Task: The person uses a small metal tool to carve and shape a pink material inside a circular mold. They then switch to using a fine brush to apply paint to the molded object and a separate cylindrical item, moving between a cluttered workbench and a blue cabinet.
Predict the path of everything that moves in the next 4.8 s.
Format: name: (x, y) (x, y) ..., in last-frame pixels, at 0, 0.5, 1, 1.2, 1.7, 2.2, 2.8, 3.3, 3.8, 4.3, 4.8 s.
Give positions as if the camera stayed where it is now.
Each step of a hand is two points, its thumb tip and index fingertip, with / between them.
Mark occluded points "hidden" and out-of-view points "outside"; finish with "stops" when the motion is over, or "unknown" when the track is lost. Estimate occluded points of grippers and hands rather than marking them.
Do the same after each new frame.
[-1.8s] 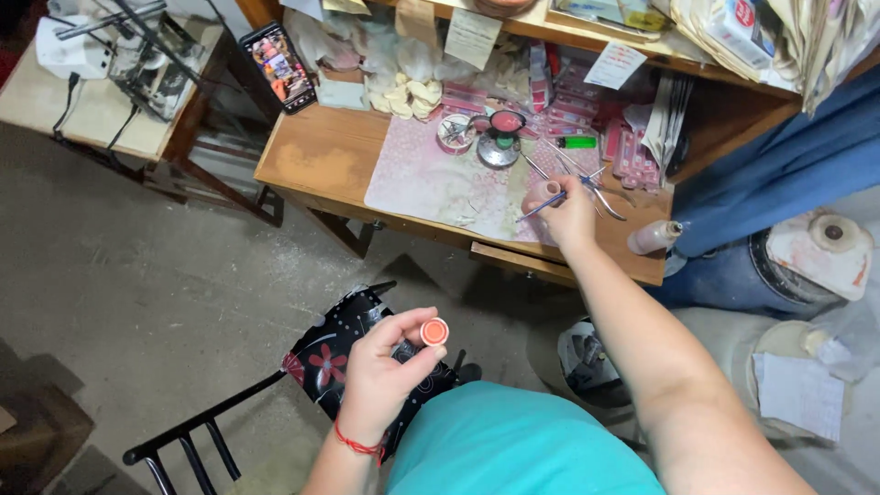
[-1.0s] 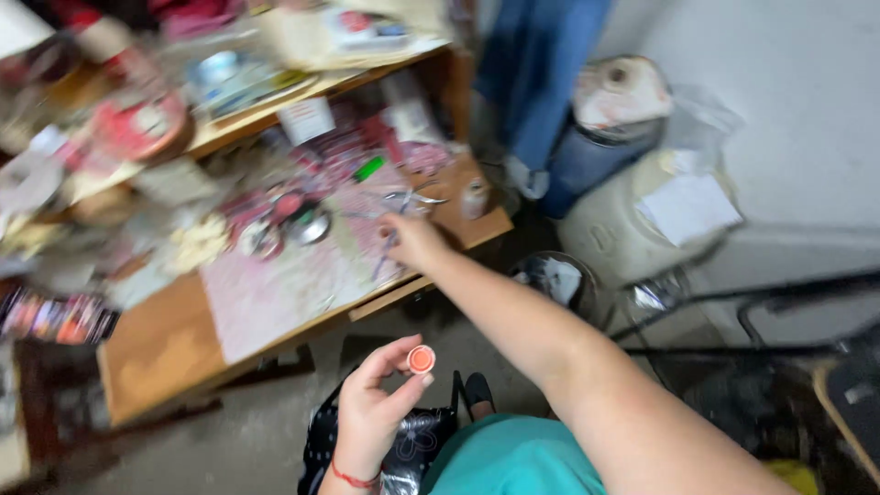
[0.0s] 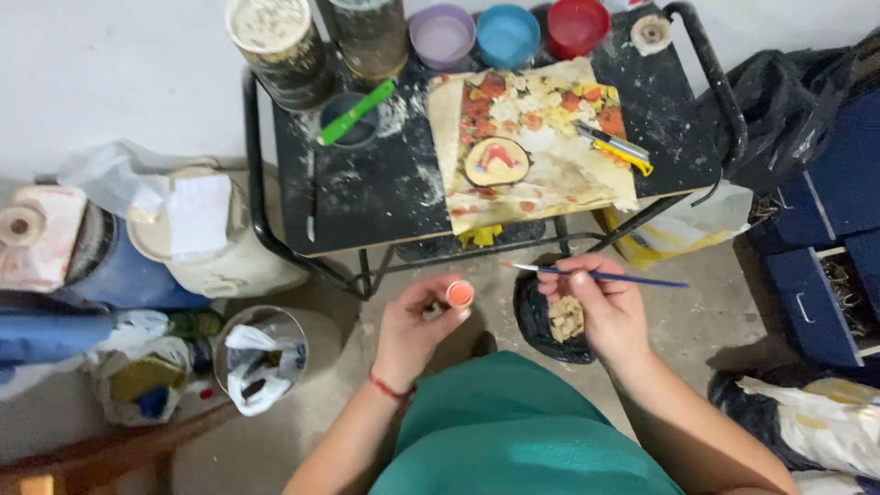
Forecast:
small orange cap: (459, 293) (540, 259) (491, 218) (477, 218) (478, 214) (485, 215) (478, 217) (476, 214) (481, 197) (457, 208) (452, 216)
fine blue paintbrush: (594, 275) (628, 283) (587, 194) (541, 166) (540, 165) (541, 178) (585, 173) (569, 187) (524, 198) (534, 133) (495, 112)
left hand: (469, 316)/(454, 281) (551, 279)/(542, 256) (496, 233)/(493, 208) (482, 230)/(480, 212) (481, 225)/(484, 206) (486, 226)/(490, 207) (478, 229)/(486, 209) (479, 225)/(485, 207) (484, 210)/(485, 187) (460, 220)/(462, 200) (456, 228)/(459, 207)
right hand: (569, 276)/(555, 266) (585, 270)/(575, 267) (545, 185)/(537, 184) (520, 157)/(515, 157) (516, 155)/(514, 158) (522, 164)/(521, 167) (554, 162)/(546, 168) (550, 164)/(543, 164) (491, 180)/(487, 186) (496, 140)/(495, 150) (473, 124)/(480, 142)

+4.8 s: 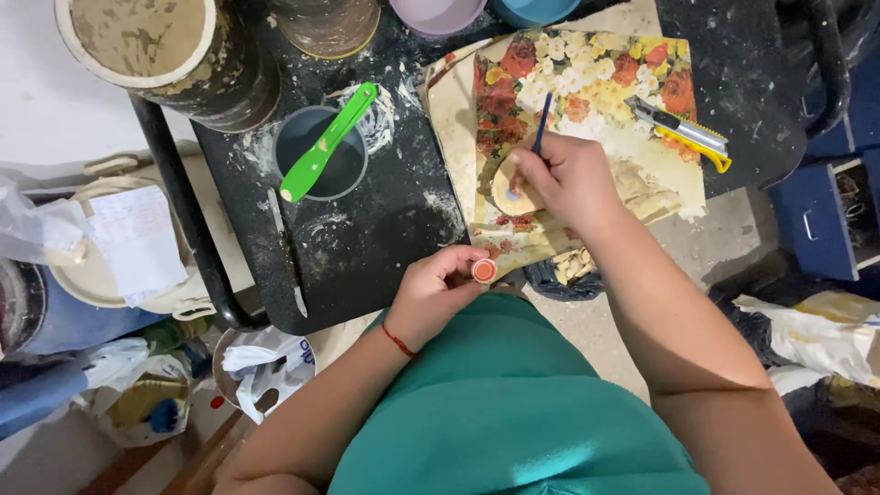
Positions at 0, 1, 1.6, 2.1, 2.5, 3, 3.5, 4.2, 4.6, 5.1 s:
small orange cap: (483, 271) (478, 267) (477, 268) (482, 248) (499, 237) (484, 243) (497, 250) (506, 253) stops
fine blue paintbrush: (539, 135) (513, 117) (528, 115) (613, 212) (578, 254) (582, 84) (611, 139) (645, 166) (624, 189) (646, 203)
left hand: (490, 287)/(490, 257) (485, 287)/(484, 256) (486, 285)/(485, 255) (488, 263)/(486, 232) (503, 251)/(497, 221) (489, 258)/(487, 226) (503, 268)/(502, 234) (509, 271)/(512, 238) stops
right hand: (507, 156)/(517, 179) (489, 151)/(507, 165) (495, 137)/(509, 143) (558, 213)/(549, 211) (527, 248)/(520, 247) (560, 120)/(562, 123) (562, 140)/(563, 146) (595, 158)/(588, 167) (596, 177)/(589, 186) (610, 186)/(598, 196)

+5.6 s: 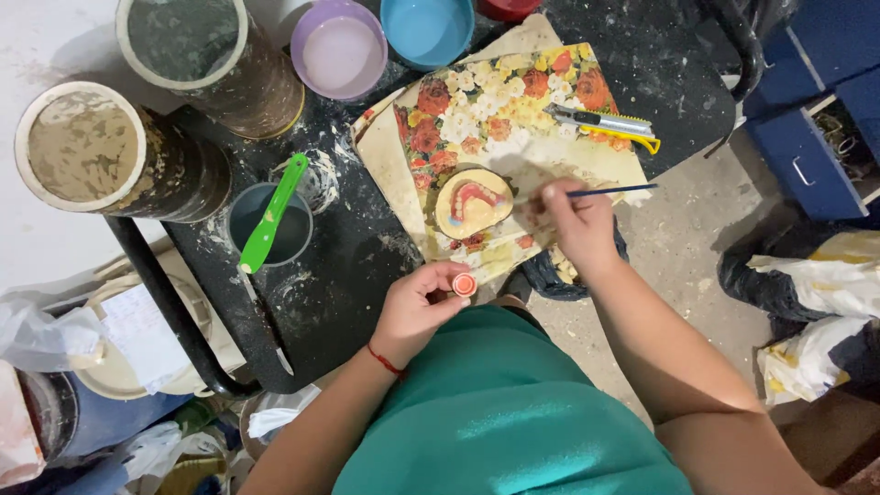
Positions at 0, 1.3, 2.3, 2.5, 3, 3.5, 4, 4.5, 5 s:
small orange cap: (465, 285) (449, 276) (451, 283) (444, 284) (439, 288) (441, 287) (378, 267) (360, 268) (364, 270)
fine blue paintbrush: (588, 193) (530, 213) (522, 144) (555, 134) (444, 136) (487, 182) (543, 204) (549, 237) (560, 274)
left hand: (468, 301)/(467, 267) (457, 291)/(453, 262) (462, 298)/(457, 268) (453, 298)/(448, 269) (451, 303)/(446, 272) (450, 303)/(445, 273) (392, 278)/(377, 259) (366, 279)/(352, 253) (407, 317)/(398, 281)
right hand: (541, 189)/(533, 195) (498, 210)/(495, 212) (492, 155)/(488, 161) (511, 150)/(508, 160) (430, 167)/(446, 172) (439, 197)/(444, 202) (504, 216)/(498, 218) (512, 222)/(508, 218) (523, 248)/(512, 240)

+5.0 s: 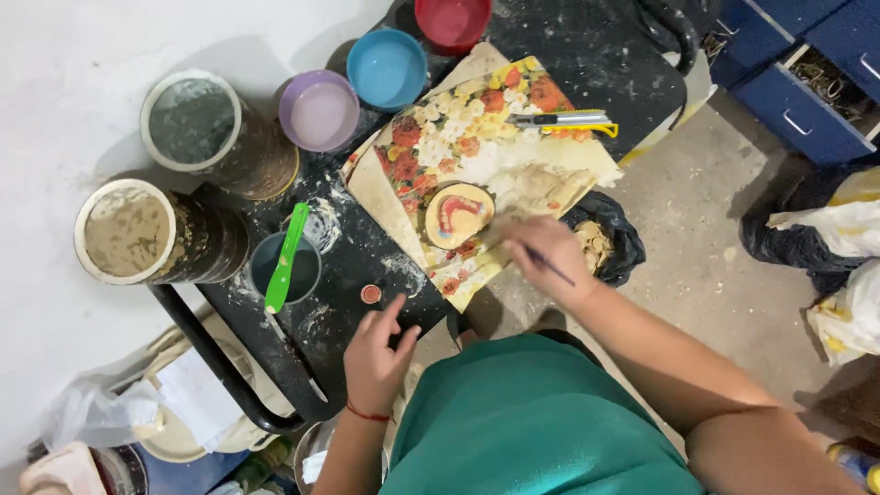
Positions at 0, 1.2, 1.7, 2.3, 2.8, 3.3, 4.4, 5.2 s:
fine blue paintbrush: (539, 260) outside outside outside outside outside hidden hidden
brass flask ring: hidden outside outside outside outside outside outside (456, 440)
left hand: (416, 329)/(402, 297) outside outside/(863, 103) outside (858, 89)/(840, 89) outside outside outside
right hand: (499, 243)/(492, 239) outside outside outside outside outside outside (419, 459)/outside

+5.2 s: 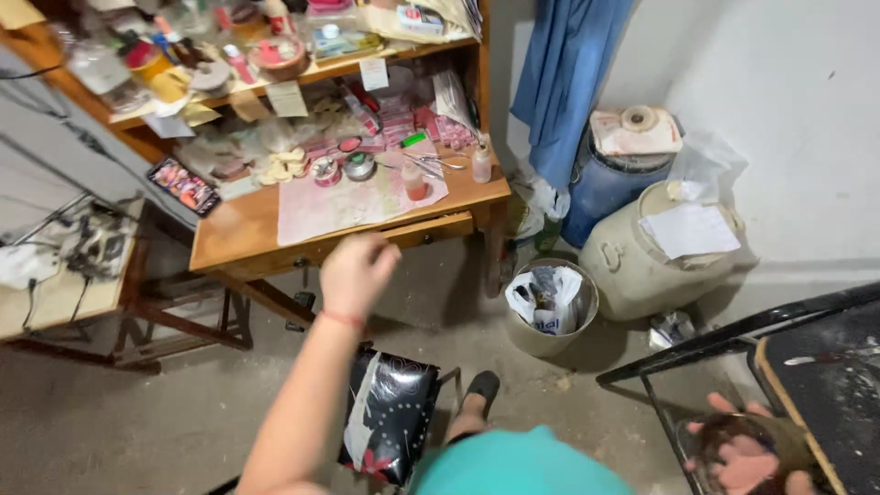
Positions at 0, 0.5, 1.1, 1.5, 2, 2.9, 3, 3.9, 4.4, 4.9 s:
fine blue paintbrush: hidden hidden hidden (869, 442) outside outside outside outside outside outside
brass flask ring: (749, 451) (731, 420) (713, 389) (815, 408) outside (784, 325) (782, 327) (855, 360) (876, 360) outside
small light blue cap: (330, 32) (325, 19) (449, 52) (682, 263) outside outside stops
left hand: (395, 250)/(386, 242) (336, 41)/(315, 32) (439, 111)/(429, 94) (640, 293)/(652, 279) (848, 427)/(871, 416) (790, 288)/(815, 338) (786, 293)/(811, 333) (841, 366)/outside (851, 369)/outside outside

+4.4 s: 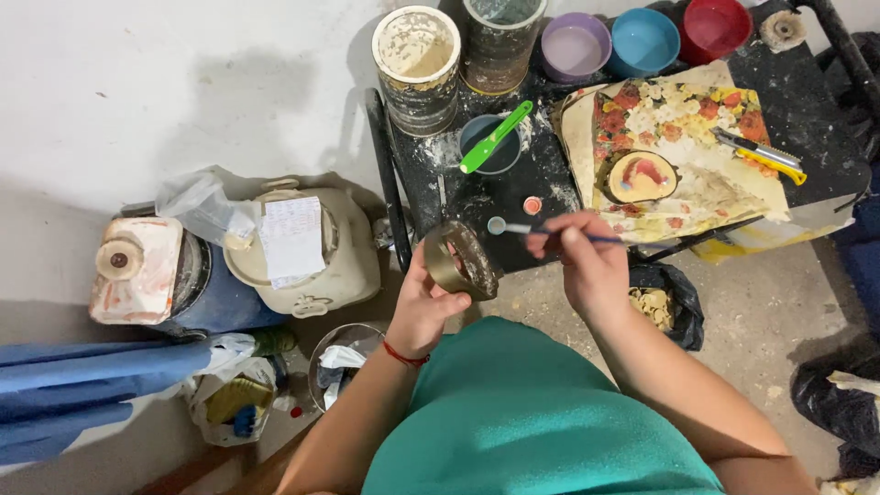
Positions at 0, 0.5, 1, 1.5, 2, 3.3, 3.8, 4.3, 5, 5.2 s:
fine blue paintbrush: (564, 234) (566, 298) (572, 303) (604, 296) (628, 279) (537, 224) (597, 222) (567, 290) (582, 319) (574, 306)
brass flask ring: (461, 261) (475, 257) (486, 258) (495, 267) (501, 267) (462, 257) (475, 258) (481, 265) stops
left hand: (474, 303)/(448, 240) (492, 308)/(462, 221) (504, 305)/(476, 211) (520, 311)/(486, 226) (512, 287)/(490, 239) (466, 299)/(450, 229) (470, 290)/(467, 230) (477, 297)/(473, 234) (490, 315)/(471, 228) (493, 327)/(470, 226)
right hand: (556, 232)/(541, 228) (526, 278)/(525, 293) (528, 277)/(528, 292) (560, 275)/(546, 279) (589, 259)/(558, 256) (516, 226)/(513, 224) (561, 218)/(541, 219) (527, 273)/(520, 286) (542, 300)/(536, 305) (541, 295)/(535, 301)

